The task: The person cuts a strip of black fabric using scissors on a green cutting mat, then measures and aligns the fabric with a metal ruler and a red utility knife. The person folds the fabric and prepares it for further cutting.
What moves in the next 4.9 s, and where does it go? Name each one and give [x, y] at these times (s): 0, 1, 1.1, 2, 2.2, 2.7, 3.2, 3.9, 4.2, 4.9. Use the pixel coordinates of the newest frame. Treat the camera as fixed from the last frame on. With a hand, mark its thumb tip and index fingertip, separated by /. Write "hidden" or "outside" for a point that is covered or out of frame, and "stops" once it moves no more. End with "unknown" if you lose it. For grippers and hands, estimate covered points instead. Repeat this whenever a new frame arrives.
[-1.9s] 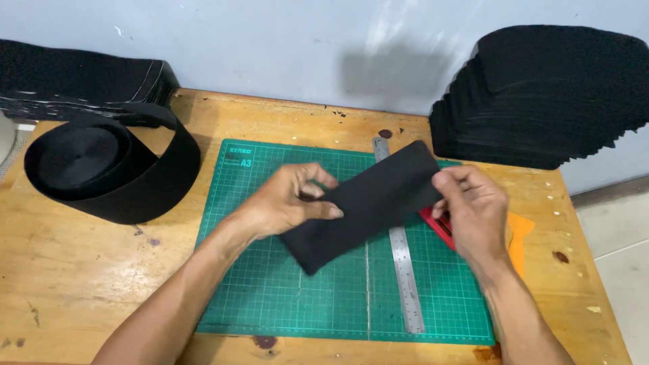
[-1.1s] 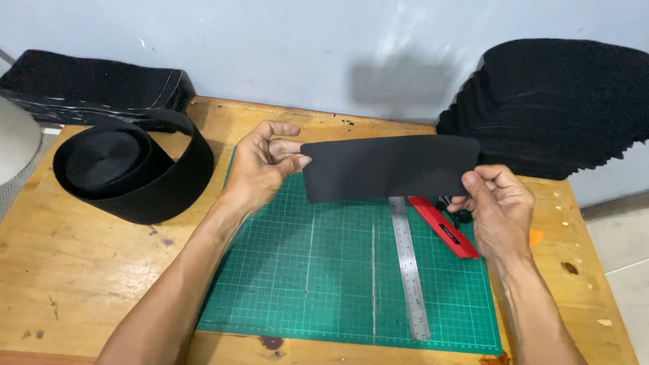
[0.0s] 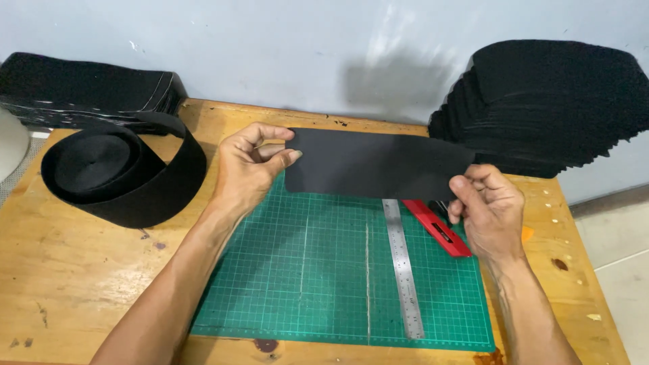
cut black fabric piece: [377, 165] [381, 178] [382, 166] [396, 165] [424, 169] [606, 101] [604, 63] [639, 49] [624, 56] [544, 68]
left hand: [296, 155]/[290, 133] [298, 151]/[306, 139] [302, 153]/[306, 148] [301, 158]/[288, 148] [317, 166]/[311, 159] [453, 96]/[452, 83] [502, 64]/[501, 54] [504, 61]/[506, 48] [475, 66]/[478, 54] [269, 163]/[281, 151]
right hand: [457, 180]/[461, 176] [458, 182]/[459, 171] [444, 187]/[458, 167] [462, 175]/[481, 166] [487, 170]/[497, 167] outside outside [637, 61]/outside [576, 87]/[596, 52] [393, 256]/[400, 223]

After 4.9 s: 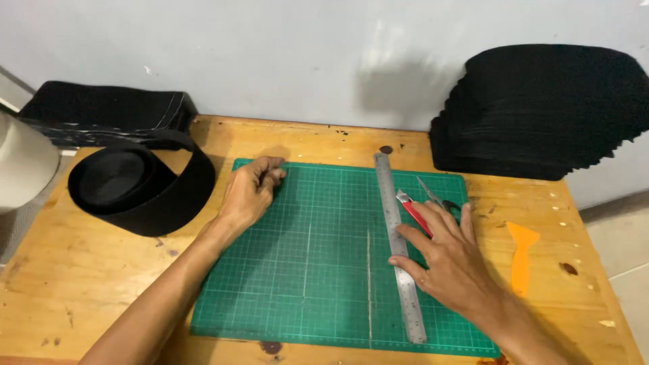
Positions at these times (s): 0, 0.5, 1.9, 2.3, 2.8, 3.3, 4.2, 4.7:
roll of black fabric strip: [134, 187] [134, 187] [224, 256] [218, 255] [244, 273] [221, 266] [276, 273] [270, 267]
metal ruler: [398, 243] [398, 243] [398, 243] [398, 243] [398, 243] [398, 243] [413, 214] [417, 214]
left hand: [271, 174]/[283, 162] [284, 220]/[282, 199] [242, 279]/[200, 253] [154, 238]/[164, 226] [195, 310]/[194, 249] [60, 177]/outside [262, 299]/[269, 248] [264, 294]/[262, 242]
right hand: [392, 262]/[398, 229] [411, 249]/[412, 222] [363, 297]/[357, 280] [394, 304]/[387, 293] [402, 308]/[399, 290] [401, 303]/[402, 292] [425, 300]/[425, 290] [429, 295]/[430, 292]

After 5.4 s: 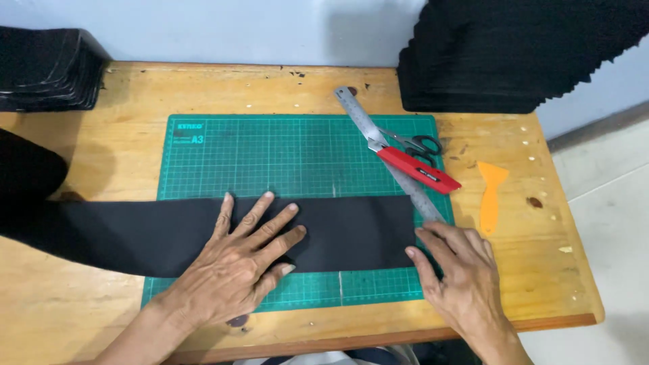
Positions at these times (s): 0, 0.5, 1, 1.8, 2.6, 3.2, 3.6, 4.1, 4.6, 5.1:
roll of black fabric strip: [188, 235] [208, 237] [228, 230] [257, 224] [266, 225] [261, 225] [272, 223] [272, 219] [271, 219] [273, 214]
metal ruler: [390, 160] [400, 150] stops
left hand: [288, 267]/[304, 230] [297, 268]/[321, 234] [319, 263]/[339, 225] [370, 257]/[390, 219] [376, 258]/[399, 219] [380, 258]/[400, 218] [379, 258]/[399, 218] [376, 259]/[399, 219] [377, 252]/[397, 214] [377, 251]/[396, 212]
right hand: [411, 247]/[416, 233] [411, 236]/[421, 204] [439, 220]/[419, 221] [422, 239]/[428, 211] [433, 209]/[428, 206] [431, 215]/[437, 202] [435, 212]/[430, 198] [429, 246]/[426, 208] [429, 238]/[427, 211] [429, 239]/[429, 213]

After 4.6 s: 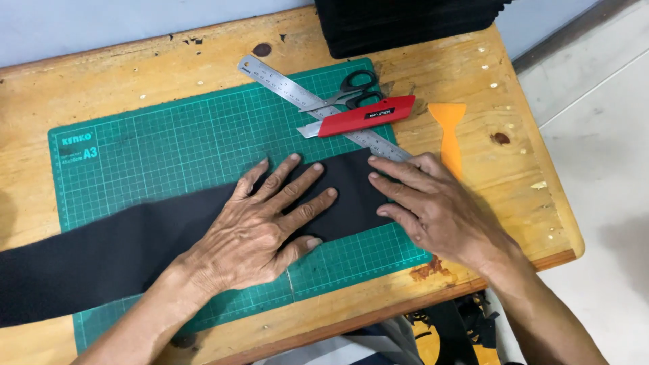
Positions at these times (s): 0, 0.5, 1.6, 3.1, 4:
roll of black fabric strip: [177, 235] [178, 228] [177, 234] [190, 230] [158, 235]
left hand: [316, 241]/[333, 193] [316, 240]/[332, 190] [345, 236]/[360, 187] [349, 234]/[361, 189] [300, 241]/[317, 195]
right hand: [378, 209]/[370, 179] [378, 211]/[373, 182] [377, 214]/[373, 174] [383, 216]/[365, 152] [379, 222]/[367, 155]

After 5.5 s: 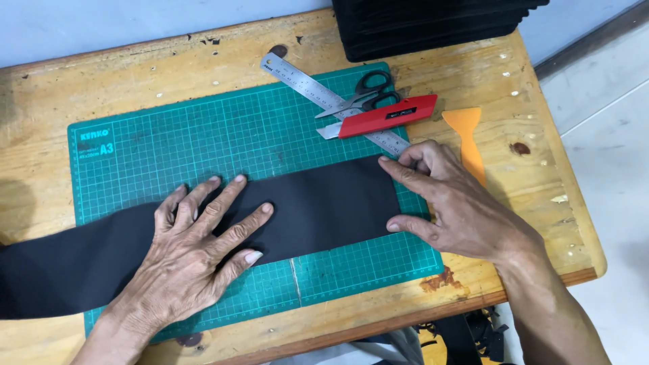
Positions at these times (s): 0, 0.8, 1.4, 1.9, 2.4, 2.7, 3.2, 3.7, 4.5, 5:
roll of black fabric strip: [142, 243] [180, 240] [165, 237] [163, 237] [169, 233] [171, 235] [175, 238] [178, 237] [189, 235] [190, 233]
left hand: [253, 256]/[269, 209] [329, 236]/[342, 211] [288, 245]/[303, 214] [287, 245]/[303, 214] [289, 248]/[304, 214] [288, 246]/[305, 213] [327, 235]/[312, 223] [332, 237]/[349, 186] [364, 230]/[378, 175] [370, 236]/[385, 179]
right hand: [390, 229]/[378, 159] [391, 228]/[378, 160] [391, 229]/[377, 162] [391, 229]/[369, 173] [403, 231]/[362, 195] [390, 230]/[363, 193] [387, 230]/[362, 196] [386, 219]/[367, 193] [395, 225]/[374, 188] [395, 222]/[387, 188]

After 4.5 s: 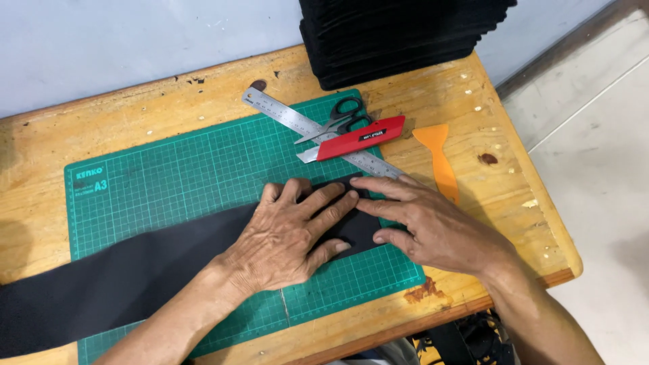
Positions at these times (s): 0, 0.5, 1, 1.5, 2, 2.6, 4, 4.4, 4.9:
roll of black fabric strip: [177, 262] [178, 260] [176, 261] [171, 264] [162, 269] [96, 293] [66, 296] [79, 290] [119, 281]
left hand: [345, 246]/[353, 193] [350, 251]/[361, 197] [352, 251]/[362, 198] [350, 255]/[361, 203] [348, 257]/[346, 209] [258, 270]/[269, 225] [196, 285]/[211, 241] [204, 283]/[218, 242] [267, 274]/[283, 241]
right hand: [375, 239]/[352, 206] [374, 236]/[365, 205] [373, 238]/[363, 207] [366, 234]/[356, 202] [365, 239]/[353, 197] [369, 239]/[357, 203] [377, 236]/[365, 205] [375, 238]/[362, 203] [368, 241]/[355, 205]

